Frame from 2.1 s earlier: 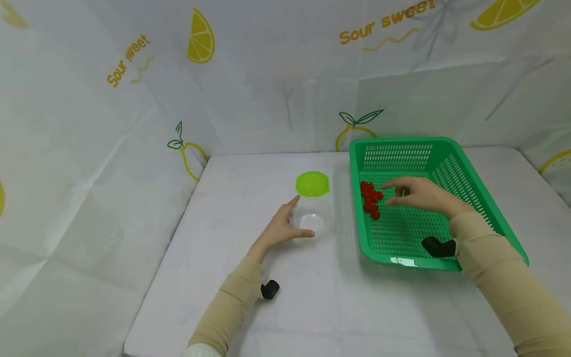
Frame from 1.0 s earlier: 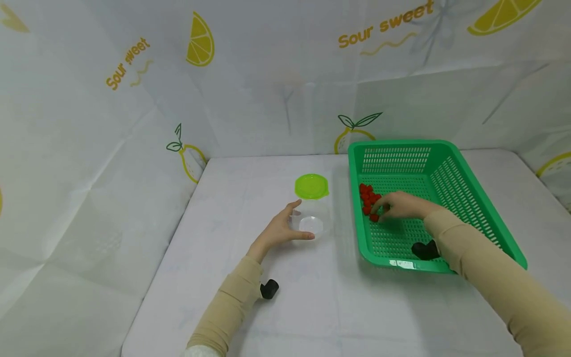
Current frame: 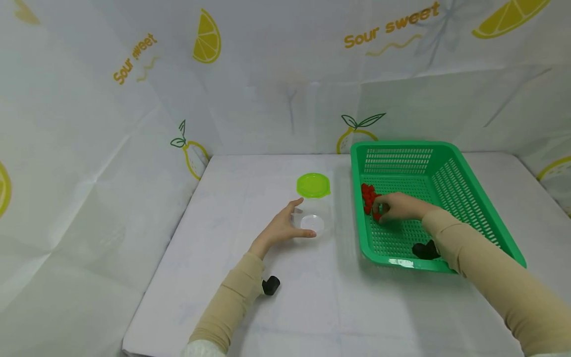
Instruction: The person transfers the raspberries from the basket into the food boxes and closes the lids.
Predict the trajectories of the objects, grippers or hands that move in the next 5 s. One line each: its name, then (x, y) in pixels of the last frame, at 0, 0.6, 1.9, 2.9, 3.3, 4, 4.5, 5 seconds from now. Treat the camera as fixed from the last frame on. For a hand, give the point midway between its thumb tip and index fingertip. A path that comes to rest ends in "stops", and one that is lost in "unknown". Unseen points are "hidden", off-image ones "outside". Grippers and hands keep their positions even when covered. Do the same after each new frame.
red raspberry: (377, 216) (376, 215) (354, 189) (311, 185) (309, 191) (305, 203) (309, 207) (309, 207)
right hand: (384, 220) (384, 219) (363, 191) (319, 186) (317, 192) (313, 204) (316, 208) (316, 209)

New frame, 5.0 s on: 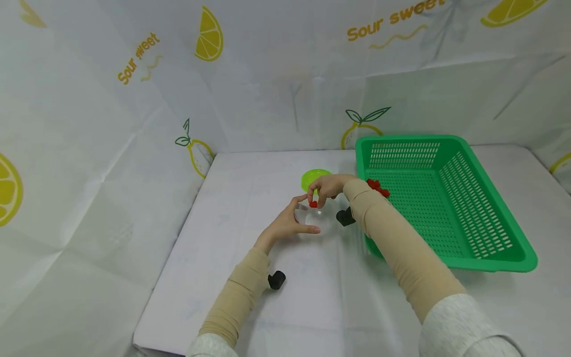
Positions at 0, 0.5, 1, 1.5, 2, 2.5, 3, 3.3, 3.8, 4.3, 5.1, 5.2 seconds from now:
right hand: (321, 206) (321, 205) (322, 205) (317, 193) (338, 175) (372, 174) (390, 184) (391, 194) (390, 201) (391, 206) stops

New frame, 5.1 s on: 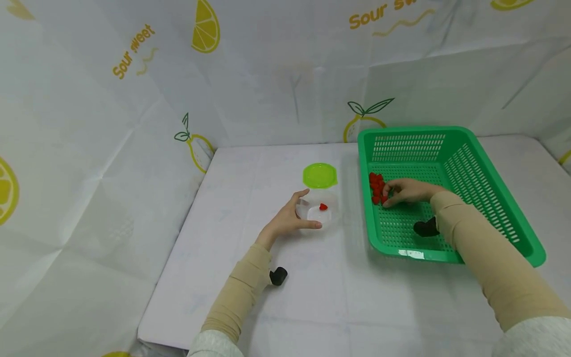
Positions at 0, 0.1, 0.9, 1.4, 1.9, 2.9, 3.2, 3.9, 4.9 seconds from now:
red raspberry: (385, 199) (384, 199) (384, 198) (384, 179) (371, 173) (329, 172) (319, 173) (315, 180) (315, 198)
right hand: (393, 202) (393, 202) (393, 200) (393, 181) (380, 175) (338, 173) (329, 175) (324, 181) (325, 199)

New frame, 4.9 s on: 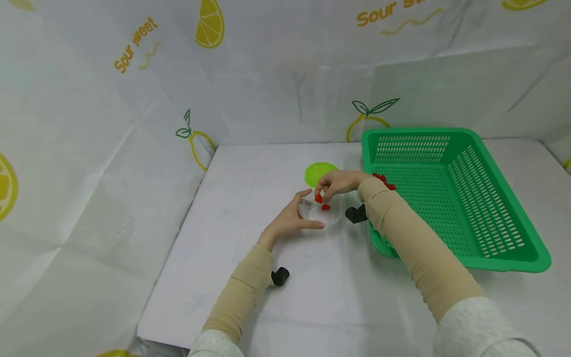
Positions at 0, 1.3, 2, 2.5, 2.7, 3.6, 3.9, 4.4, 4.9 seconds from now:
red raspberry: (319, 198) (312, 213) stops
right hand: (328, 199) (328, 200) (327, 201) (326, 200) (327, 200) (341, 176) (360, 171) (379, 178) (389, 195)

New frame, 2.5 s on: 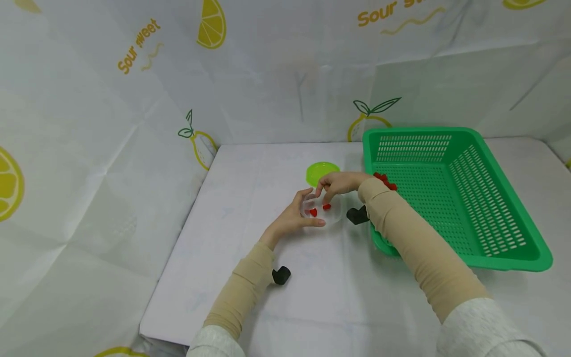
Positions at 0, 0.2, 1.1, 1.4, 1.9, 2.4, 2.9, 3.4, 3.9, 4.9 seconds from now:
right hand: (327, 199) (328, 200) (342, 175) (361, 170) (380, 177) (390, 194) (389, 199) stops

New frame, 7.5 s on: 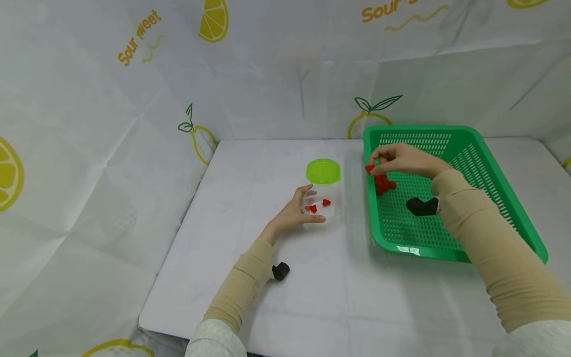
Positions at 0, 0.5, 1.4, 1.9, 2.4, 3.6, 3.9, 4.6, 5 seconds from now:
red raspberry: (369, 169) (352, 170) (323, 190) (317, 202) stops
right hand: (379, 170) (361, 171) (332, 180) (331, 180) (327, 186) (325, 189) (329, 182) (375, 161) (388, 167)

